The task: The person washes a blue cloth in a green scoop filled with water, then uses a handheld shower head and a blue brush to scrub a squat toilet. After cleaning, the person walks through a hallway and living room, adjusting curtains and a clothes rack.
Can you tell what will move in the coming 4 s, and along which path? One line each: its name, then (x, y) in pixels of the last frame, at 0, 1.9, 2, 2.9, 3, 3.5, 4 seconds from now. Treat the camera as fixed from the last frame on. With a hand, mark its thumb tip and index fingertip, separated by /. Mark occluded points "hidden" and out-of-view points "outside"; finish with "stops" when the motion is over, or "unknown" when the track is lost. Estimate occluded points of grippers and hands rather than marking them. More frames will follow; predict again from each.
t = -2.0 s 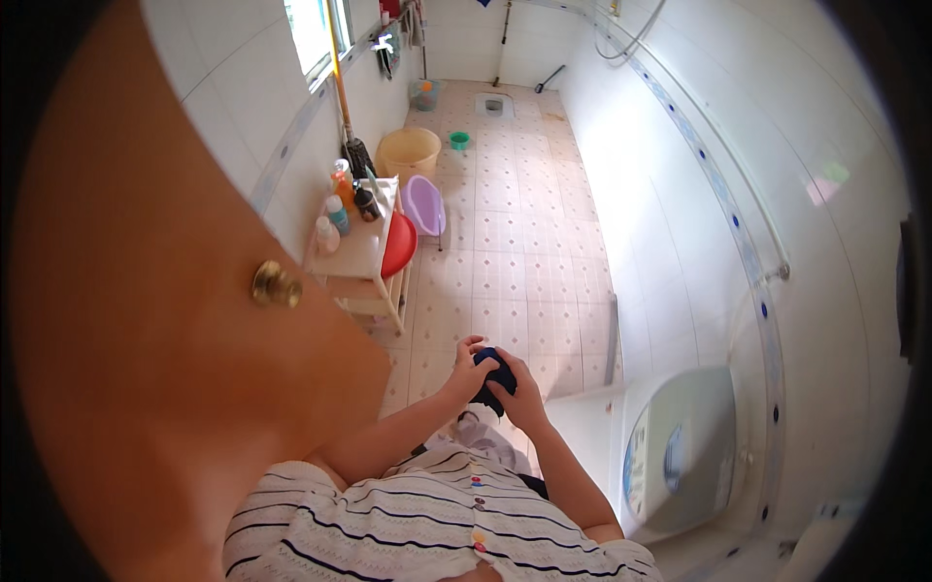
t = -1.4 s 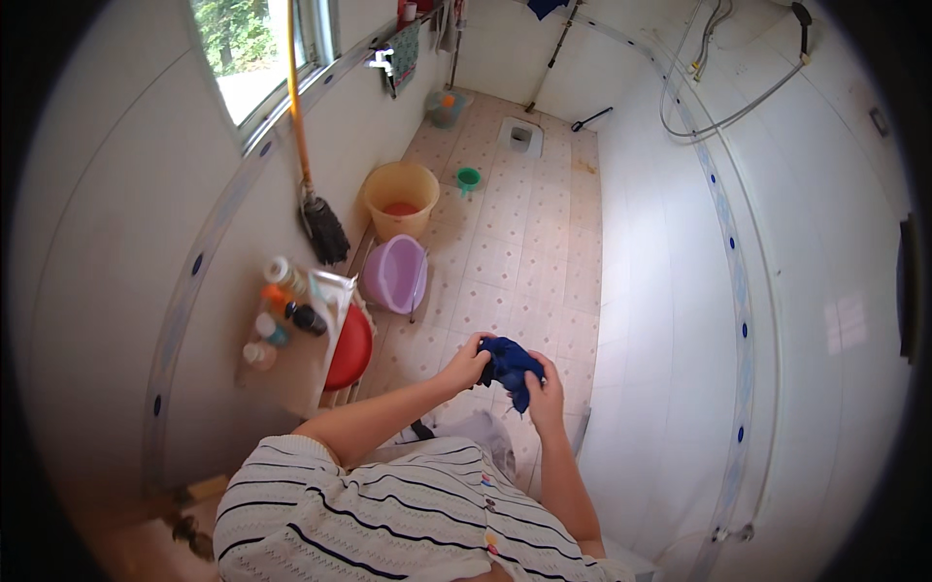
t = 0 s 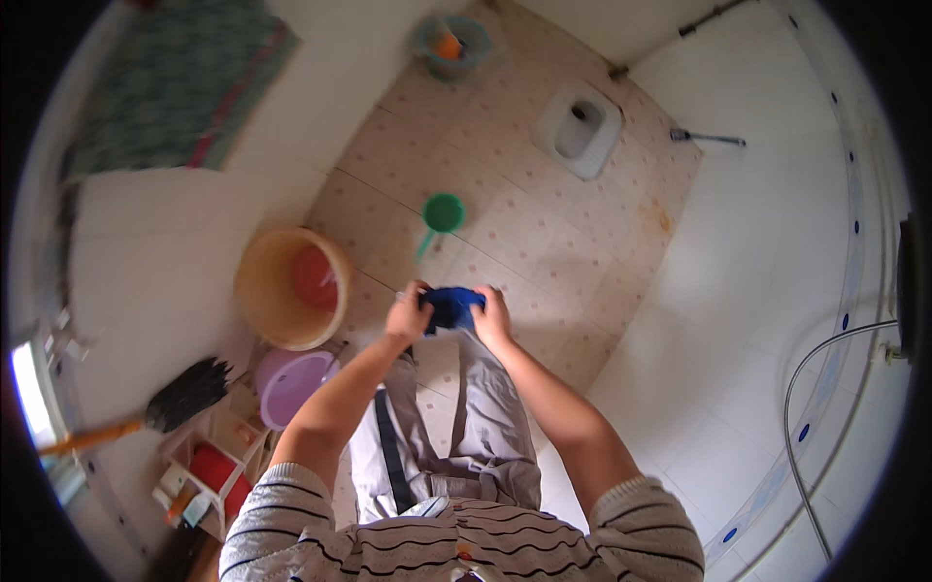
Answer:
blue cloth: (451, 307) (437, 205) (439, 205) (435, 207) (435, 206) (438, 202) (438, 221)
left hand: (426, 309)/(425, 291) (429, 191)/(448, 191) (432, 191)/(448, 192) (441, 201)/(431, 208) (433, 198)/(442, 203) stops
right hand: (474, 303)/(477, 288) (431, 210)/(438, 199) (431, 211)/(437, 199) (439, 212)/(442, 206) (436, 212)/(438, 210) (433, 207)/(435, 193) (432, 206)/(437, 204)

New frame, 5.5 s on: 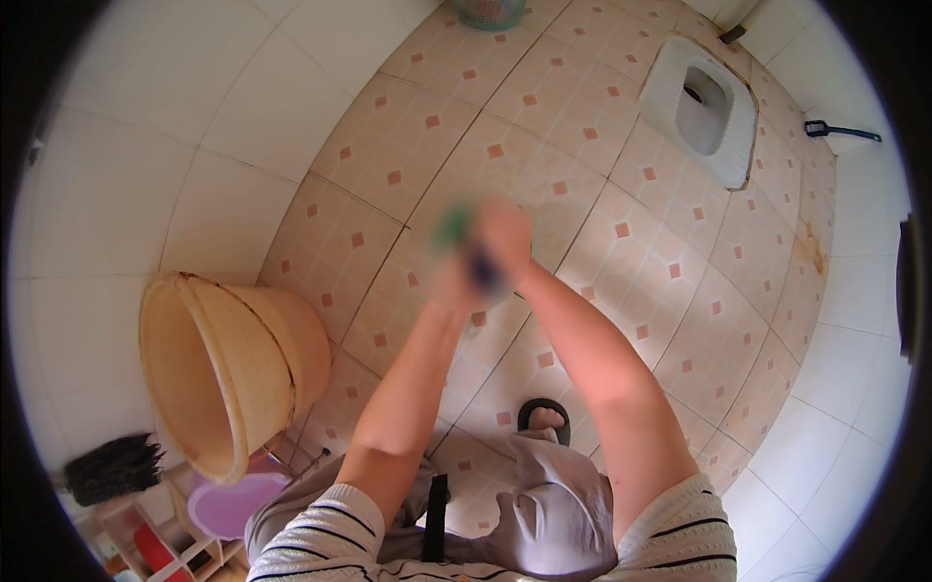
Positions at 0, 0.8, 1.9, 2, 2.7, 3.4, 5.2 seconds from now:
blue cloth: (482, 266) (469, 248) hidden hidden (471, 267) (464, 249) (492, 242)
left hand: (472, 240)/(491, 237) (468, 237)/(476, 227) (453, 233)/(475, 231) (452, 236)/(474, 233) (453, 244)/(457, 247) (458, 234)/(485, 236) (502, 266)/(482, 232)
right hand: (471, 232)/(477, 232) (481, 246)/(482, 242) (442, 260)/(446, 260) (440, 258)/(445, 258) (478, 253)/(475, 250) (477, 245)/(448, 225) (487, 190)/(487, 218)

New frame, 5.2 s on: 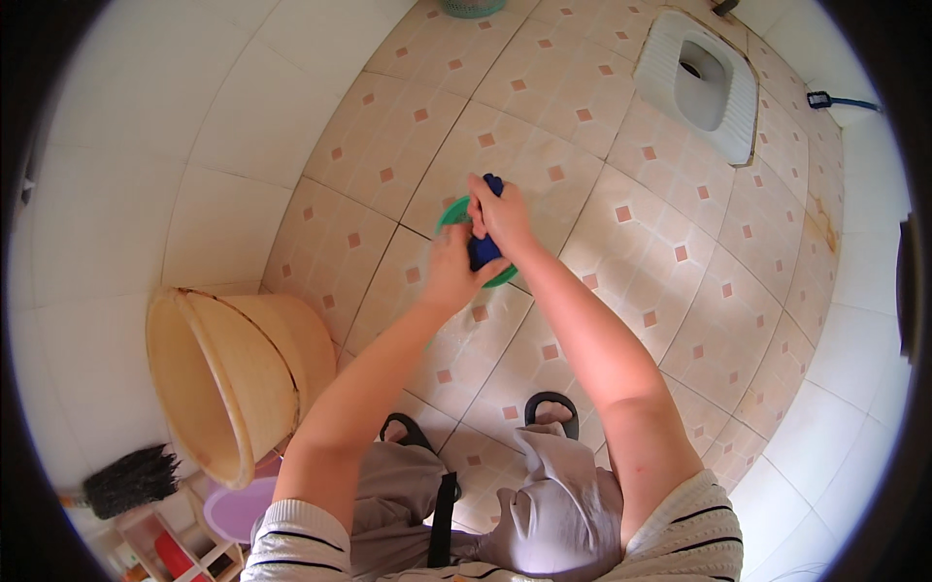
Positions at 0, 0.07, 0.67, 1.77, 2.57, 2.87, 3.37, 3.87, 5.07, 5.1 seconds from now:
blue cloth: (486, 233) (494, 231) (573, 206) (567, 215) (540, 227) (546, 234) (549, 238) (552, 214) (504, 231) (503, 232)
green plastic scoop: (479, 242) (479, 242) (559, 181) (540, 103) (203, 387) (237, 347) (223, 360) (133, 366) (508, 243) (506, 244)
left hand: (498, 257)/(475, 223) (494, 265)/(458, 218) (501, 234)/(496, 248) (447, 170)/(442, 185) (232, 402)/(235, 409) (264, 361)/(265, 368) (237, 365)/(245, 377) (136, 432)/(151, 450) (497, 301)/(492, 314) (497, 301)/(493, 313)
right hand: (477, 178)/(479, 208) (486, 167)/(491, 197) (614, 166)/(606, 182) (610, 173)/(601, 188) (566, 166)/(564, 187) (565, 171)/(565, 193) (580, 178)/(575, 198) (599, 167)/(587, 183) (516, 232)/(512, 226) (516, 235)/(511, 229)

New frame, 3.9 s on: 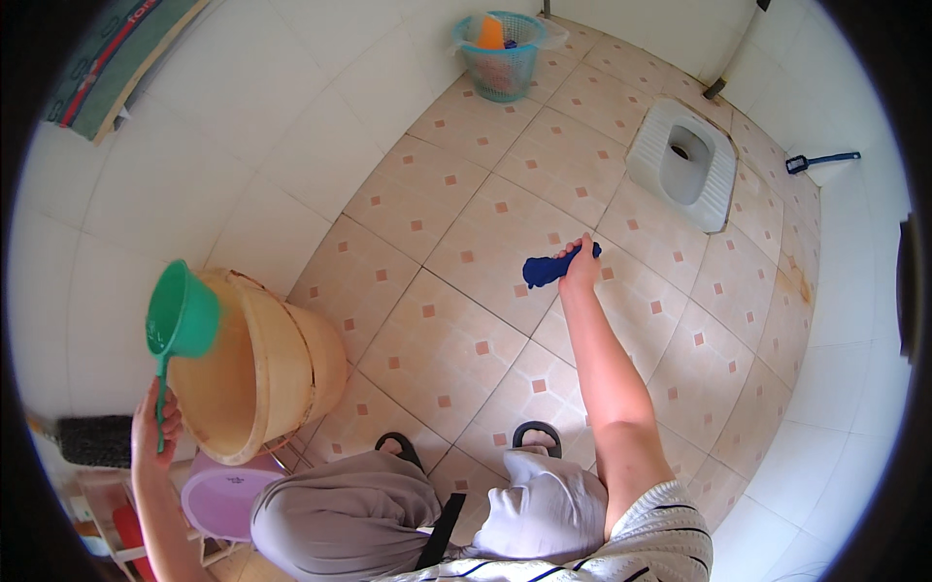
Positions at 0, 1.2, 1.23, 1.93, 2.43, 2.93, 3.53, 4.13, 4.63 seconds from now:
blue cloth: (550, 269) (510, 281) (509, 282) (500, 277) (487, 272) (510, 308) (509, 289) (511, 269) (503, 272)
green plastic scoop: (182, 313) (508, 272) (506, 274) (535, 261) stops
left hand: (154, 376)/(164, 398) (499, 337)/(494, 350) (499, 338)/(494, 349) (486, 258)/(518, 258) (487, 256)/(511, 255) (501, 269)/(520, 274) (504, 302)/(506, 291) (492, 255)/(514, 255) (499, 242)/(519, 254)
right hand: (590, 233)/(580, 245) (520, 282)/(517, 278) (520, 285)/(516, 281) (498, 286)/(496, 278) (479, 277)/(486, 265) (499, 259)/(507, 269) (516, 294)/(517, 290) (521, 248)/(510, 244) (494, 272)/(507, 260)

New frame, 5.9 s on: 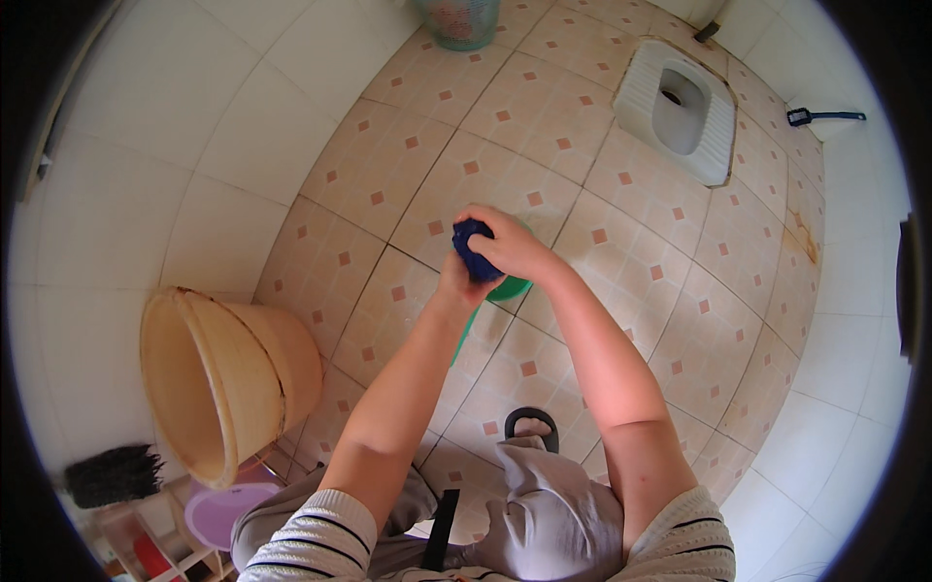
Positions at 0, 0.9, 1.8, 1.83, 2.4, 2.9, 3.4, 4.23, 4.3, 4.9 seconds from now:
blue cloth: (475, 250) (495, 257) (483, 248) (474, 250) (502, 225) (509, 256) (508, 227) (579, 240) (582, 244) (511, 346)
green plastic scoop: (502, 271) (502, 271) (502, 271) (502, 271) (502, 271) (502, 271) (502, 271) (495, 258) (496, 255) (429, 208)
left hand: (461, 231)/(485, 223) (476, 231)/(474, 233) (469, 224)/(495, 229) (468, 223)/(491, 226) (480, 210)/(511, 212) (532, 262)/(530, 265) (521, 270)/(514, 272) (466, 310)/(460, 313) (472, 319)/(473, 330) (384, 260)/(381, 280)
right hand: (474, 243)/(459, 220) (500, 228)/(495, 229) (486, 250)/(469, 232) (481, 255)/(464, 237) (539, 191)/(497, 198) (488, 229)/(481, 227) (495, 202)/(495, 217) (585, 175)/(579, 181) (581, 184)/(579, 189) (501, 298)/(497, 300)

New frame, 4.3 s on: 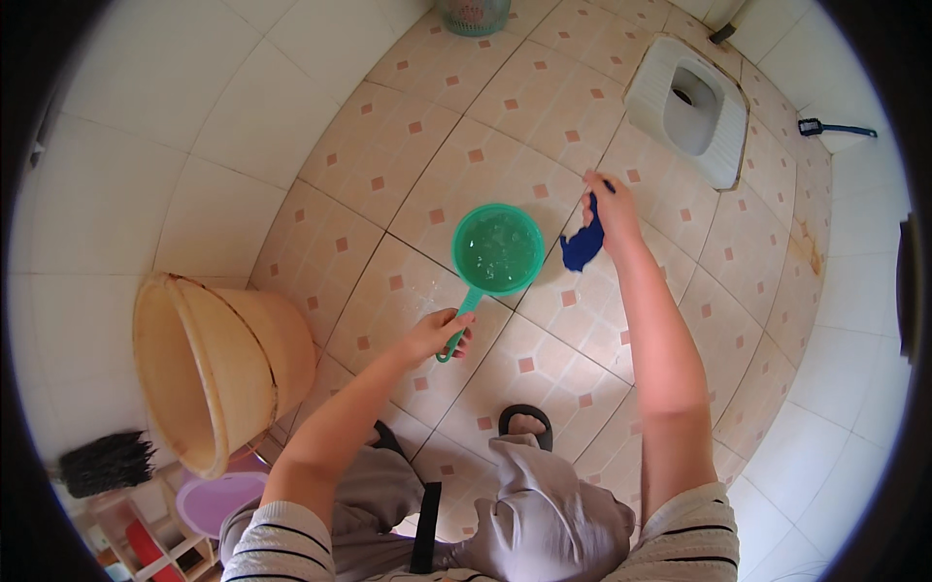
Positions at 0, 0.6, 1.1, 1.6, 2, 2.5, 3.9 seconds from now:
blue cloth: (585, 240) (508, 342) (508, 343) (504, 337) (511, 318) (494, 296) (492, 221)
green plastic scoop: (498, 250) (425, 199) (473, 95) (510, 64) (467, 178) (461, 227) (461, 227)
left hand: (469, 312)/(470, 323) (381, 249)/(377, 269) (437, 120)/(428, 131) (441, 121)/(439, 107) (417, 230)/(416, 246) (414, 264)/(411, 255) (513, 259)/(509, 259)
right hand: (588, 179)/(585, 183) (500, 292)/(495, 294) (496, 297)/(493, 298) (495, 291)/(492, 292) (513, 290)/(515, 274) (492, 276)/(494, 252) (484, 197)/(489, 205)

